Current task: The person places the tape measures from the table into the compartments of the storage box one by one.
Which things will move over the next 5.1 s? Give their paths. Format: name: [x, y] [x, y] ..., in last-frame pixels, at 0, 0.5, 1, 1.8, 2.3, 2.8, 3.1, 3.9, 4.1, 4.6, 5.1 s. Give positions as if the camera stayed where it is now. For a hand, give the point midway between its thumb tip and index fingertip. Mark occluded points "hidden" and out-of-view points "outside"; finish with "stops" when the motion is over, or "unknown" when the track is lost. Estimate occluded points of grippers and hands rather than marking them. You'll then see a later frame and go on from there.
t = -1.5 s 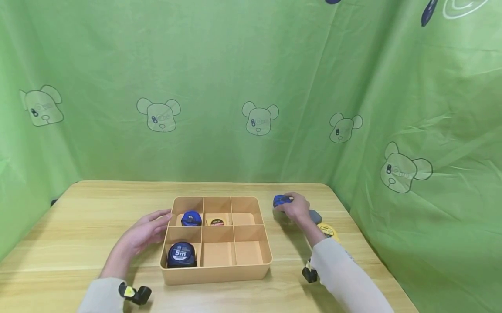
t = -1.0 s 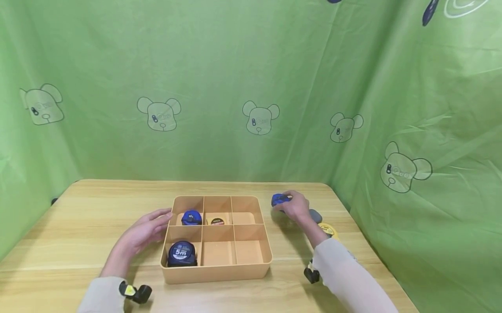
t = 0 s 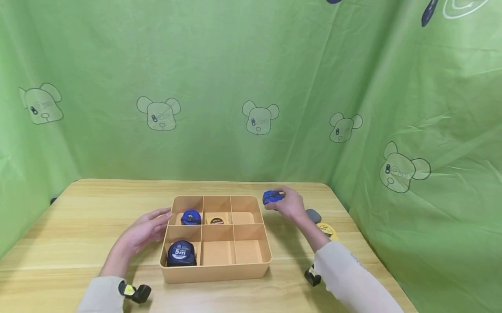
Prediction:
blue tape measure with black strap: [272, 197] [267, 197] [262, 199] [252, 203] [247, 207] [241, 209] [239, 211] [230, 219] [228, 220] [223, 225] [218, 229]
right hand: [282, 197] [278, 198] [271, 198] [261, 203] [255, 207] [250, 211] [248, 213] [239, 220] [236, 222] [231, 226] [227, 230]

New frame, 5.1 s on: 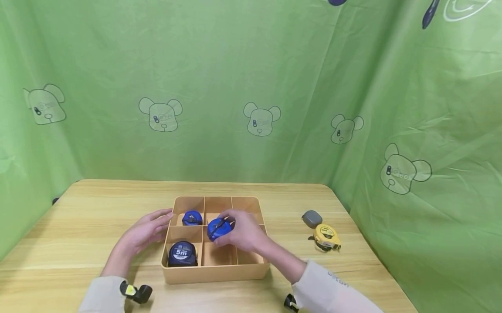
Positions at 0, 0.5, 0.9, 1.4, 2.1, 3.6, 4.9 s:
blue tape measure with black strap: [220, 230] [217, 235] [216, 237] [216, 238] [217, 241] [216, 245] [217, 248]
right hand: [228, 231] [226, 236] [226, 238] [226, 239] [226, 242] [225, 247] [226, 249]

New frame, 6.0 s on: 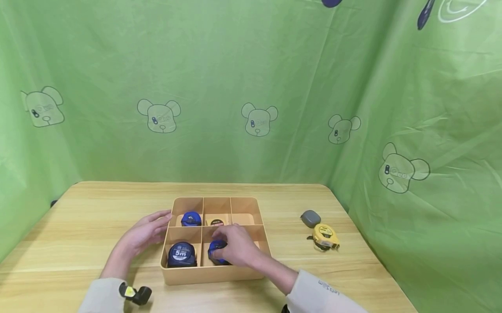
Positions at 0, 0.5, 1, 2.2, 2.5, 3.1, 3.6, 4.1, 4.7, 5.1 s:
right hand: [226, 246] [226, 246] [225, 246] [228, 233] [233, 229] [249, 219] [262, 211] [276, 205] [290, 203] [300, 203]

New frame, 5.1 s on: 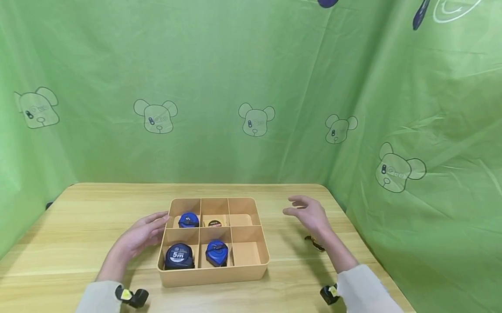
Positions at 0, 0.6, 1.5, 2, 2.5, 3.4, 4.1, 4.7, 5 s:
right hand: [298, 203] [313, 208] [328, 218] [331, 224] [330, 229] stops

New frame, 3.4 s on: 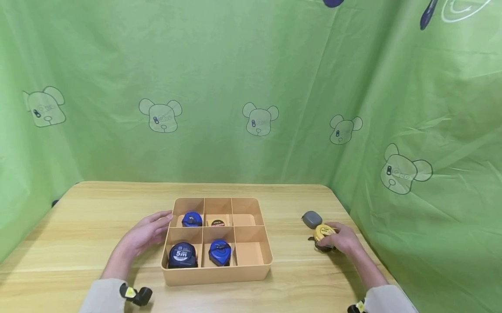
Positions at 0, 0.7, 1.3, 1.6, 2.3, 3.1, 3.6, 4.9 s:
yellow tape measure with black strap: [325, 236] [326, 236] [326, 236] [326, 236] [326, 236] [325, 234] [324, 229] [312, 219]
right hand: [334, 233] [333, 232] [334, 233] [334, 233] [333, 233] [333, 231] [333, 227] [320, 218]

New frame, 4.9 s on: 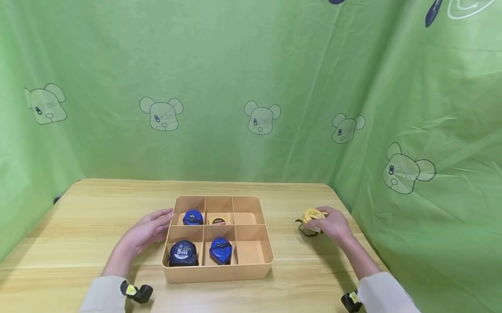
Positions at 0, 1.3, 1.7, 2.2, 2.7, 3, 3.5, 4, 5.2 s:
yellow tape measure with black strap: [314, 218] [297, 208] [291, 204] [285, 199] [277, 193] [272, 191] [263, 191] [256, 193] [250, 200]
right hand: [321, 217] [304, 208] [300, 203] [293, 198] [286, 193] [281, 192] [272, 192] [266, 193] [259, 201]

